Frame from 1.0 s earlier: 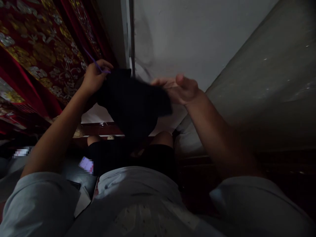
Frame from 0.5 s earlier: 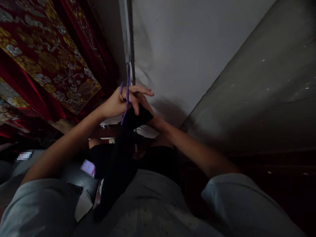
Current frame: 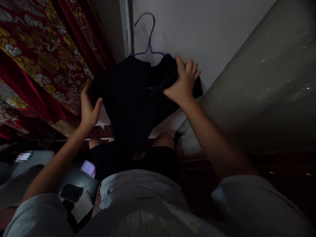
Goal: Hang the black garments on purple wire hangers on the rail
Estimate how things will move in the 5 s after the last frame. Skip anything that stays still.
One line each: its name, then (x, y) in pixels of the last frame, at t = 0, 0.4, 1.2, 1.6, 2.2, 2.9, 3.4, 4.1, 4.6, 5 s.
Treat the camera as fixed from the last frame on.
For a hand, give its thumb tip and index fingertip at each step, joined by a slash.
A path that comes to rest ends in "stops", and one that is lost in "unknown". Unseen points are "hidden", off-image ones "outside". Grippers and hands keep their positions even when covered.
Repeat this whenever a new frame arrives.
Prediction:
black garment: (138, 99) (134, 96) (132, 100) (131, 100) (132, 100) (129, 102) (133, 110) (130, 103) (135, 101) (143, 97)
purple wire hanger: (150, 51) (132, 60) (135, 69) stops
left hand: (104, 100)/(90, 85) (129, 113)/(132, 101) (141, 131)/(142, 128) (137, 132)/(124, 124) (137, 133)/(137, 129) (150, 127)/(150, 126) (142, 78)/(140, 82) (114, 84)/(104, 84) (94, 85)/(93, 88) unknown
right hand: (163, 84)/(175, 57) (156, 89)/(163, 62) (140, 125)/(144, 128) (136, 131)/(137, 130) (140, 130)/(140, 132) (140, 71)/(139, 80) (136, 84)/(139, 91) (132, 117)/(133, 122) (127, 118)/(129, 123) (140, 118)/(140, 122)

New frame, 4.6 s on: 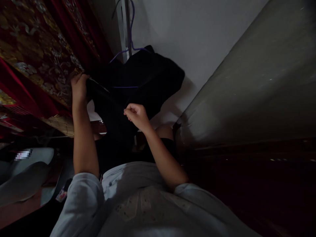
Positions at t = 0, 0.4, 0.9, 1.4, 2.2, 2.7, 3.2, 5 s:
black garment: (132, 92) (141, 86) (140, 107) (131, 117) (138, 106) (134, 107) (137, 104) (140, 90)
purple wire hanger: (131, 48) (131, 48) (131, 48) (131, 48) (131, 48) (131, 48) (144, 43) (131, 46)
right hand: (125, 110)/(127, 116) (139, 110)/(139, 115) (154, 105)/(153, 109) (131, 110)/(128, 102) (137, 82)/(137, 78) (146, 82)/(151, 84) (155, 83)/(161, 83) unknown

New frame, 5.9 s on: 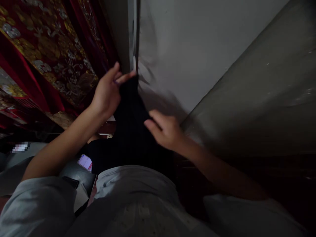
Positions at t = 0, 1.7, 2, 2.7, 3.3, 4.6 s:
black garment: (131, 118) (138, 87) (135, 97) (130, 96) (126, 99) (148, 102)
purple wire hanger: hidden (134, 35) (132, 60) stops
left hand: (113, 66)/(129, 73) (130, 112)/(131, 103) (132, 119)/(130, 115) (133, 124)/(123, 115) (133, 120)/(131, 111) (112, 109)/(118, 113)
right hand: (147, 121)/(146, 125) (206, 41)/(190, 50) (190, 82)/(191, 77) (134, 123)/(132, 127) (131, 72)/(133, 81) (155, 114)/(154, 120)

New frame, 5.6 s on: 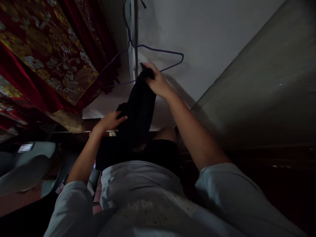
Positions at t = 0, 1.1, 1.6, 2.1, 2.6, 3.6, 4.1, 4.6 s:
black garment: (138, 111) (132, 109) (141, 90) (138, 94) (143, 82) (133, 131) (122, 122) (132, 92)
purple wire hanger: (132, 51) (135, 50) (128, 46) (127, 46) (117, 38) (121, 82) (131, 70) (138, 30)
left hand: (128, 118)/(123, 122) (109, 72)/(115, 63) (107, 65)/(105, 59) (111, 58)/(110, 58) (112, 50)/(112, 55) (142, 90)/(145, 84) (120, 79)/(121, 75) (104, 89)/(102, 88)
right hand: (140, 79)/(141, 76) (152, 88)/(154, 89) unknown

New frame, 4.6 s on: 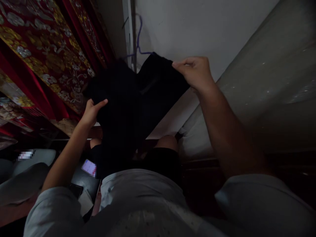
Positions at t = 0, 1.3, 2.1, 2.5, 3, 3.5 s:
purple wire hanger: (138, 52) (137, 65) stops
left hand: (107, 99)/(105, 98) (138, 130)/(136, 125) (138, 132)/(141, 130) (139, 133)/(141, 131) (136, 132)/(138, 133) (140, 131)/(142, 133)
right hand: (172, 64)/(174, 71) (137, 123)/(143, 133) (139, 122)/(141, 130) (136, 126)/(139, 128) (133, 125)/(135, 130) (141, 126)/(140, 130)

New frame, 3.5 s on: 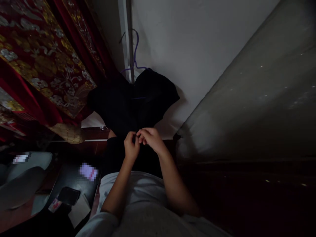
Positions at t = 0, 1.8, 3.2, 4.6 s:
black garment: (131, 105) (138, 103) (135, 124) (139, 120)
purple wire hanger: (135, 67) (135, 67) (135, 67) (144, 65)
right hand: (138, 130)/(136, 134) (135, 119)/(134, 124) (138, 93)/(135, 90) (161, 95)/(169, 101)

